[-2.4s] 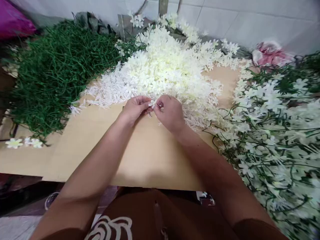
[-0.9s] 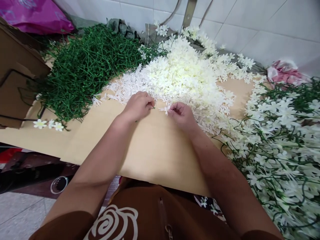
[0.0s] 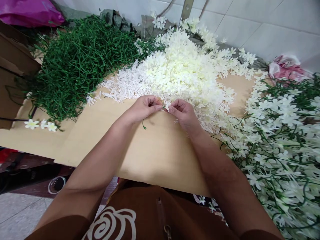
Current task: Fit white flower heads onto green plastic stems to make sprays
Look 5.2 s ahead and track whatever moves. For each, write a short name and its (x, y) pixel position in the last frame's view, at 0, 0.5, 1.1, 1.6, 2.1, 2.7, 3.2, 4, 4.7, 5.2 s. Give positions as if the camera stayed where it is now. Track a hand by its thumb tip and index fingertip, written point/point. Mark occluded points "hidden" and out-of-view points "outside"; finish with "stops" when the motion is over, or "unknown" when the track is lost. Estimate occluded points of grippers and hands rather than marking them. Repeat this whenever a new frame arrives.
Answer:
green plastic stem: (143, 122) (146, 121) (147, 123) (149, 123) (149, 123) (151, 120) (152, 124) (151, 129) stops
left hand: (165, 109)/(161, 107) (169, 106)/(161, 106) (171, 107)/(161, 109) (172, 106)/(161, 109) (171, 104)/(161, 109) (171, 103)/(160, 107) (171, 103)/(164, 115) (164, 114)/(164, 119) (161, 113)/(164, 117) (164, 112)/(162, 117)
right hand: (167, 107)/(171, 109) (162, 111)/(169, 111) (163, 110)/(169, 112) (167, 112)/(173, 111) (164, 112)/(169, 111) (162, 108)/(167, 108) (168, 109)/(172, 110) (167, 110)/(171, 110) (168, 109)/(170, 110) (164, 112)/(169, 112)

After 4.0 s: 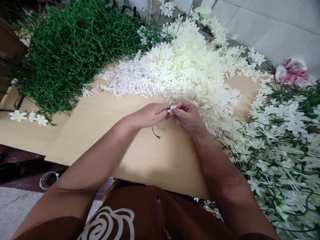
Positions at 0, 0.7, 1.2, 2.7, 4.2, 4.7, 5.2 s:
green plastic stem: (153, 129) (153, 126) (150, 127) (145, 128) (147, 124) stops
left hand: (168, 113)/(167, 119) (164, 112)/(167, 117) (167, 112)/(166, 117) (176, 109)/(163, 115) (176, 111)/(165, 116) (173, 115)/(165, 118) (173, 116)/(165, 119)
right hand: (172, 110)/(175, 110) (172, 108)/(174, 109) (168, 111)/(172, 112) (171, 111)/(173, 110) (168, 114)/(173, 113) (169, 115)/(174, 115) (166, 117)/(173, 115)

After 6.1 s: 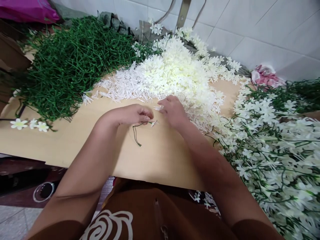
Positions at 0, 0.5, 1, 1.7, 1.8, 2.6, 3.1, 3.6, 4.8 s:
green plastic stem: (135, 131) (142, 137) stops
white flower head: hidden hidden hidden (167, 98) (168, 99) (171, 102) (171, 102) (172, 102) (171, 104)
left hand: (149, 121)/(151, 123) (161, 107)/(162, 105) (153, 98)/(153, 96) (165, 96)/(163, 96) (166, 97)/(163, 98) (170, 103)/(164, 101) (174, 104)/(166, 101) (171, 103)/(165, 103) (168, 102)/(167, 102)
right hand: (162, 110)/(158, 107) (165, 106)/(166, 109) (178, 97)/(179, 98) (177, 97)/(177, 100) (177, 97)/(177, 102) (175, 99)/(172, 102) (173, 100)/(174, 103) (179, 99)/(180, 102) (175, 101)/(174, 103)

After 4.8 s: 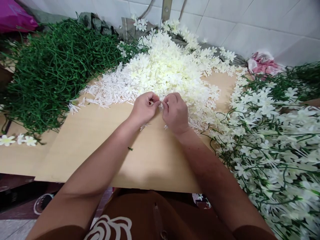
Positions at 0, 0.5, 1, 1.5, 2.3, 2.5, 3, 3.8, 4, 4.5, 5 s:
white flower head: (143, 127) (143, 127) (143, 127) (143, 127) (151, 140) (157, 131) (148, 140) (156, 133) (156, 131) (148, 140) (147, 140)
green plastic stem: (130, 148) (130, 148) (130, 148) (128, 132) (136, 132) (142, 129) (138, 130) (141, 130) (141, 129) (136, 130) (136, 132)
white flower head: (161, 105) (161, 101) (165, 102) (149, 113) (151, 111) (152, 110) (149, 112) (146, 115) (146, 114) (149, 111) (150, 113)
left hand: (159, 102)/(157, 103) (157, 100)/(160, 97) (164, 101)/(162, 103) (129, 141)/(131, 143) (146, 110)/(142, 114) (152, 110)/(144, 114) (151, 110)/(144, 116) (149, 113)/(144, 117) (149, 112)/(143, 116) (150, 106)/(144, 115) (153, 111)/(147, 121)
right hand: (165, 101)/(164, 104) (160, 98)/(166, 100) (164, 102)/(166, 103) (149, 115)/(152, 115) (152, 112)/(155, 112) (152, 113)/(155, 113) (149, 114)/(155, 115) (143, 117)/(151, 116) (142, 116)/(150, 115) (149, 111)/(152, 111) (148, 115)/(152, 114)

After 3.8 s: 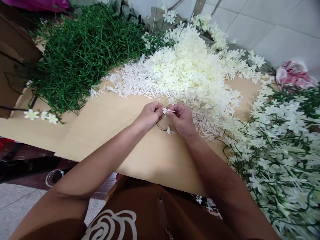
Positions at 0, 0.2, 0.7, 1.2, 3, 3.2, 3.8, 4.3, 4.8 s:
white flower head: (169, 130) (169, 128) (161, 136) (161, 135) hidden hidden hidden hidden hidden
left hand: (166, 109)/(162, 112) (167, 108)/(161, 111) (170, 102)/(163, 110) (173, 107)/(165, 116) (174, 110)/(170, 117) (172, 110)/(169, 115) (159, 104)/(160, 106) (157, 86)/(159, 85) (157, 82)/(157, 81)
right hand: (164, 112)/(170, 112) (162, 111)/(168, 111) (170, 107)/(171, 107) (170, 110)/(171, 110) unknown

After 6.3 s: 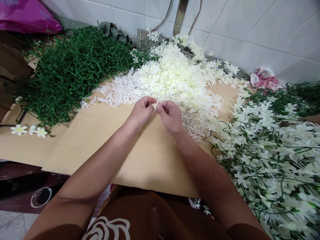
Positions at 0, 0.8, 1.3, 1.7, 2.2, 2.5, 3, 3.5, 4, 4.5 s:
white flower head: (155, 105) (155, 109) (153, 111) (153, 112) (159, 106) (149, 117) (147, 124) (153, 112) (152, 111) (151, 113)
green plastic stem: hidden hidden hidden hidden (133, 91) (148, 105) (140, 113) (134, 123) (133, 124) (137, 126)
left hand: (155, 106)/(155, 103) (149, 104)/(148, 106) (110, 84)/(109, 83) (114, 83)/(110, 84) (128, 80)/(134, 85) (149, 103)/(150, 108) (143, 97)/(142, 108) (152, 103)/(148, 115) (153, 104)/(148, 116) (154, 108)/(147, 119)
right hand: (154, 104)/(158, 109) (153, 107)/(160, 107) (151, 110)/(158, 111) (151, 110)/(158, 111) (160, 107)/(164, 107) (149, 118)/(153, 116) (147, 124)/(150, 123) (154, 111)/(158, 111) (153, 111)/(157, 112) (148, 114)/(155, 114)

